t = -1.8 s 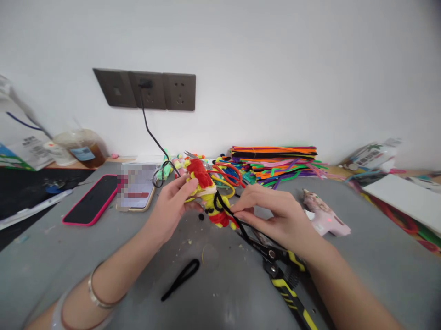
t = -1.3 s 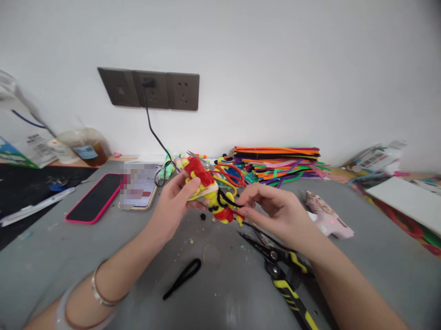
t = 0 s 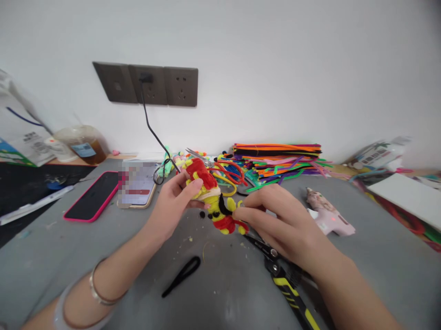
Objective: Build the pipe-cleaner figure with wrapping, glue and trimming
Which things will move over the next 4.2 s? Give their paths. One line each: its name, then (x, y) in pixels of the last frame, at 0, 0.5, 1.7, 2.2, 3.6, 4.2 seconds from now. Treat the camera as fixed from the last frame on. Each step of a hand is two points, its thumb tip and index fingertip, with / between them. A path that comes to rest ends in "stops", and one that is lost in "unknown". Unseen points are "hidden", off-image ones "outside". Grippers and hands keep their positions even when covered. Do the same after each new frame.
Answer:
red and yellow pipe-cleaner figure: (212, 195) (214, 199) (220, 223) (218, 217) (219, 211) (219, 195)
black pipe cleaner: (229, 211) (232, 215) (246, 220) (245, 223) (245, 217) (248, 205)
left hand: (205, 177)/(205, 179) (209, 179)/(208, 183) (220, 194)/(221, 201) (216, 190)/(215, 191) (213, 185)/(217, 188) (211, 186)/(213, 177)
right hand: (245, 212)/(237, 221) (246, 216)/(244, 229) (236, 219)/(245, 228) (235, 225)/(244, 236) (241, 214)/(245, 227) (234, 207)/(249, 211)

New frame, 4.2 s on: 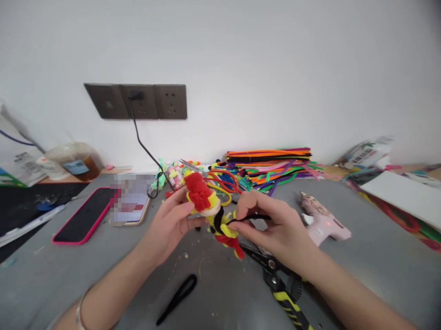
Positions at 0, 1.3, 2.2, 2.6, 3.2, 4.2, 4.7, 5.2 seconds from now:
red and yellow pipe-cleaner figure: (211, 209) (213, 213) (207, 211) (210, 213) (209, 215) (210, 216) stops
left hand: (202, 201)/(205, 190) (208, 204)/(205, 185) (212, 211)/(207, 185) (213, 211)/(212, 185) (217, 221)/(213, 186) (216, 222)/(214, 185) (219, 225)/(215, 188) (219, 226)/(213, 188)
right hand: (227, 221)/(242, 224) (234, 210)/(238, 211) (229, 220)/(234, 222) (233, 219)/(232, 225) (234, 221)/(233, 230) (229, 226)/(232, 231) (228, 228)/(233, 234) (230, 231)/(233, 239)

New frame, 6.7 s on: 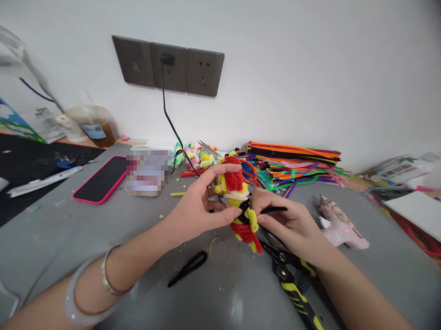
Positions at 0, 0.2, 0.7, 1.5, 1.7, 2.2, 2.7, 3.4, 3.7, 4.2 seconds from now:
red and yellow pipe-cleaner figure: (238, 200) (238, 201) (238, 203) (238, 200) (242, 204) (246, 209) (246, 207) (236, 197) (242, 198) (238, 207)
black pipe cleaner: (266, 210) (266, 209) (266, 211) (273, 221) (276, 228) (278, 234) (277, 230) (266, 214) (271, 223) (242, 208)
left hand: (243, 210)/(241, 171) (243, 210)/(241, 170) (241, 212)/(240, 173) (244, 211)/(239, 170) (246, 217)/(245, 173) (246, 222)/(249, 178) (248, 220)/(250, 178) (240, 204)/(236, 167) (243, 210)/(239, 168) (236, 206)/(232, 160)
right hand: (254, 213)/(253, 221) (254, 212)/(254, 219) (253, 215)/(254, 225) (266, 200)/(268, 201) (257, 210)/(256, 207) (255, 214)/(259, 216) (255, 209)/(261, 216) (298, 241)/(266, 211) (277, 213)/(274, 214) (279, 203)/(270, 203)

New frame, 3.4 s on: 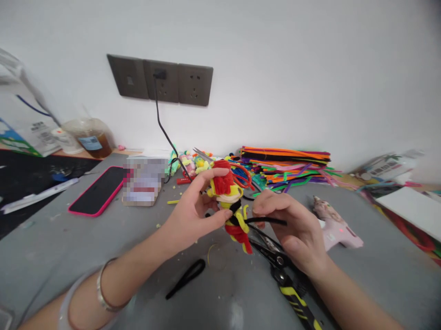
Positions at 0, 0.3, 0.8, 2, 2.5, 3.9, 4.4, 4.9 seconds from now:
red and yellow pipe-cleaner figure: (229, 204) (235, 204) (232, 214) (246, 220) (246, 219) (236, 207) (242, 213) (243, 217)
black pipe cleaner: (259, 219) (264, 228) (236, 214) (264, 248) (267, 246) (260, 221) (256, 230) (247, 238)
left hand: (234, 210)/(228, 174) (236, 216)/(231, 175) (229, 213)/(224, 167) (242, 230)/(240, 188) (243, 231)/(239, 190) (238, 217)/(229, 181) (239, 220)/(230, 178) (241, 222)/(231, 179)
right hand: (288, 244)/(258, 216) (269, 217)/(266, 219) (270, 208)/(262, 208) (253, 219)/(257, 230) (253, 217)/(258, 230) (255, 207)/(253, 208) (255, 214)/(256, 212) (254, 216)/(257, 213)

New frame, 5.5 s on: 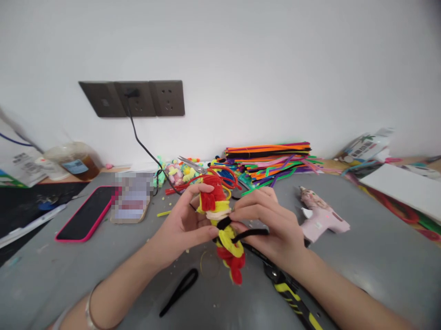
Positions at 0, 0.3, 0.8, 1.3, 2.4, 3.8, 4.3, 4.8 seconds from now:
red and yellow pipe-cleaner figure: (221, 223) (220, 219) (216, 217) (214, 216) (211, 212) (212, 209) (215, 211) (214, 207)
black pipe cleaner: (246, 233) (247, 227) (246, 225) (243, 222) (236, 211) (233, 210) (242, 217) (242, 214)
left hand: (222, 230)/(213, 192) (223, 228)/(212, 191) (223, 227)/(212, 193) (221, 222)/(209, 192) (217, 220)/(207, 189) (217, 217)/(204, 187) (219, 221)/(207, 188) (218, 221)/(205, 185)

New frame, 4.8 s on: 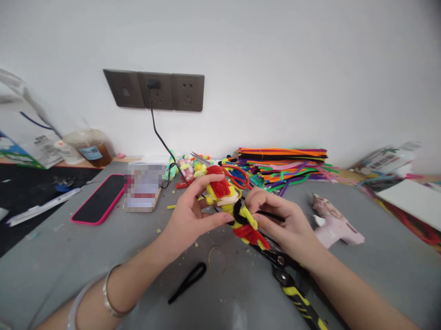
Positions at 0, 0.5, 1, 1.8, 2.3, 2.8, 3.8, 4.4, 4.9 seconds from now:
red and yellow pipe-cleaner figure: (231, 204) (231, 205) (224, 194) (223, 195) (251, 224) (238, 222) (232, 213) (233, 212) (229, 215)
black pipe cleaner: (260, 214) (261, 215) (248, 211) (243, 228) (275, 218) (249, 205) (225, 177) (253, 201) (236, 175)
left hand: (235, 218)/(223, 181) (236, 219)/(224, 185) (222, 197)/(209, 193) (219, 200)/(209, 171) (229, 203)/(224, 177) (244, 236)/(239, 208) (236, 216)/(232, 203) (244, 225)/(236, 206) (228, 204)/(245, 211)
right hand: (251, 212)/(252, 219) (249, 215)/(251, 223) (254, 212)/(252, 201) (243, 223)/(235, 202) (258, 198)/(255, 195) (256, 193)/(251, 193) (273, 188)/(266, 178) (317, 262)/(318, 236) (312, 316)/(326, 269)

